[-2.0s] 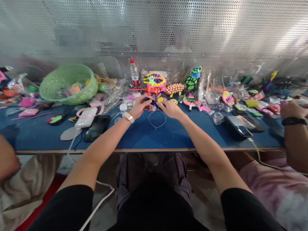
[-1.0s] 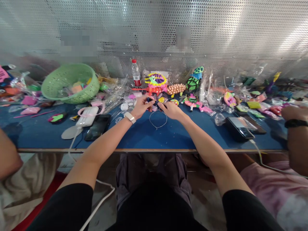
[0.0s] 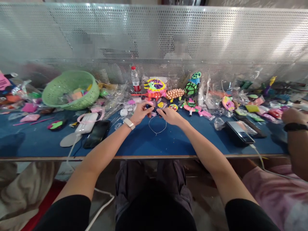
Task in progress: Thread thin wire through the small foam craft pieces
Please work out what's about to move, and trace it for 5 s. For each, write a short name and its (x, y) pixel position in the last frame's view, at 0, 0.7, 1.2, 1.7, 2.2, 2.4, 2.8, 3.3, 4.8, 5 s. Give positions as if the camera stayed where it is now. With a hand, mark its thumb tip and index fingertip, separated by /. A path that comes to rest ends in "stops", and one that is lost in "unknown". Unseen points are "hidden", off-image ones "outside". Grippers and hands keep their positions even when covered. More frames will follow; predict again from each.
short thin wire piece: hidden (154, 107) (153, 107) (148, 101) (139, 96) (142, 96) (140, 95) (144, 97) (154, 106) (154, 104)
dark-handled pliers: (156, 110) (157, 110) (157, 110) (158, 108) (159, 109) (157, 108) (153, 103) (155, 104) hidden hidden
left hand: (155, 108)/(151, 108) (155, 108)/(154, 107) (156, 106)/(155, 107) (151, 101)/(149, 103) (141, 95)/(140, 100) (142, 97)/(141, 101) (143, 100)/(142, 102) (146, 102)/(143, 105) (154, 106)/(151, 108) (151, 103)/(148, 106)
right hand: (156, 110)/(161, 119) (156, 110)/(160, 119) (157, 110)/(161, 119) (156, 109)/(161, 116) (158, 112)/(161, 106) (157, 110)/(159, 103) (153, 106)/(154, 100) (157, 109)/(157, 103) (153, 105)/(156, 108) (158, 100)/(159, 104)

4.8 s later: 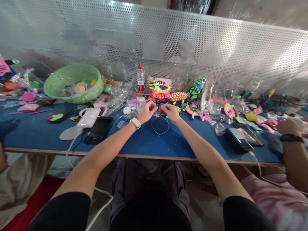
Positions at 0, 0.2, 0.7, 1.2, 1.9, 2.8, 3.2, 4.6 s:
right hand: (158, 106)/(160, 109) (162, 101)/(163, 105) (160, 105)/(160, 106) (160, 105)/(160, 106) (156, 107)/(159, 108) (161, 105)/(162, 106) (160, 104)/(162, 106) (153, 114)/(156, 114)

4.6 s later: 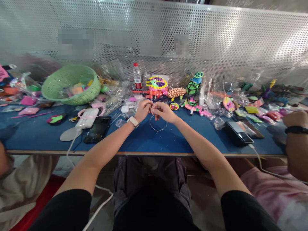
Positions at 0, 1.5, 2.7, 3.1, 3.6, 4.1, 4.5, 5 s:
short thin wire piece: (153, 100) (143, 134) (143, 134) (143, 134) (144, 135) (143, 135) (140, 153) (140, 153)
left hand: (151, 107)/(153, 108) (157, 116)/(159, 116) (157, 116)/(160, 116) (157, 117)/(160, 117) (157, 117)/(160, 117) (157, 117)/(160, 116) (154, 112)/(156, 112) (156, 116)/(155, 115)
right hand: (150, 111)/(153, 111) (151, 152)/(150, 150) (151, 154)/(150, 150) (151, 153)/(150, 150) (151, 154)/(150, 151) (150, 153)/(147, 151) (158, 117)/(157, 119) (163, 128)/(164, 127)

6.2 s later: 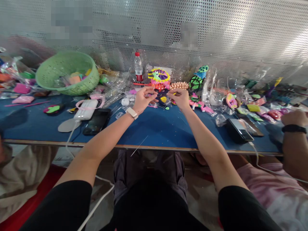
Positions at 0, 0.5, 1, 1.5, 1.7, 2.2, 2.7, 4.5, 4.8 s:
thin wire loop: (162, 94) (163, 93) (159, 100) (159, 93) (155, 87) (155, 85) (156, 88) (161, 98) (161, 99)
short thin wire piece: (139, 146) (139, 146) (140, 146) (149, 117) (161, 94) (161, 98) (162, 98) (162, 105) (163, 105)
left hand: (158, 94)/(154, 89) (158, 95)/(154, 90) (154, 94)/(151, 91) (154, 94)/(151, 92) (155, 91)/(150, 90) (154, 90)/(150, 88) (161, 103)/(153, 94) (160, 104)/(154, 96) (161, 105)/(155, 97)
right hand: (165, 93)/(167, 93) (167, 90)/(169, 92) (149, 138)/(152, 133) (151, 108)/(153, 107) (164, 89)/(165, 91) (164, 92)/(167, 94) (163, 93)/(170, 94) unknown

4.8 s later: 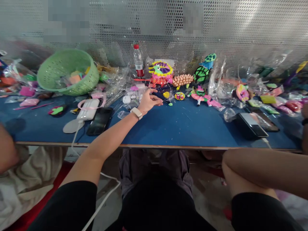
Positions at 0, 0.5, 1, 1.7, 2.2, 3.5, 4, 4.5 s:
left hand: (163, 101)/(157, 92) (164, 101)/(157, 93) (162, 95)/(154, 87) (165, 101)/(158, 91) stops

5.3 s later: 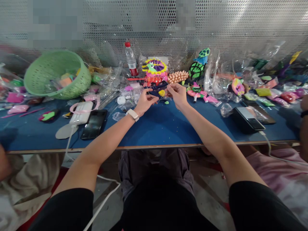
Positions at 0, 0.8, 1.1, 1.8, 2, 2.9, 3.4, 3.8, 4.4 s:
thin wire loop: (160, 90) (159, 107) (159, 107) (153, 96) (153, 95) (156, 96) stops
short thin wire piece: (162, 94) (161, 100) (161, 100) (155, 92) (154, 91) (157, 89) (158, 88) stops
left hand: (159, 97)/(152, 90) (166, 94)/(159, 101) (166, 94)/(160, 101) (145, 76)/(145, 87) (144, 76)/(144, 86) (147, 78)/(147, 89) (149, 79)/(148, 88) (151, 80)/(148, 88) (150, 84)/(148, 85)
right hand: (165, 83)/(168, 88) (158, 98)/(161, 97) (157, 99)/(160, 95) (161, 92)/(162, 89) (159, 96)/(160, 86) (165, 81)/(163, 88) (166, 80)/(164, 87) stops

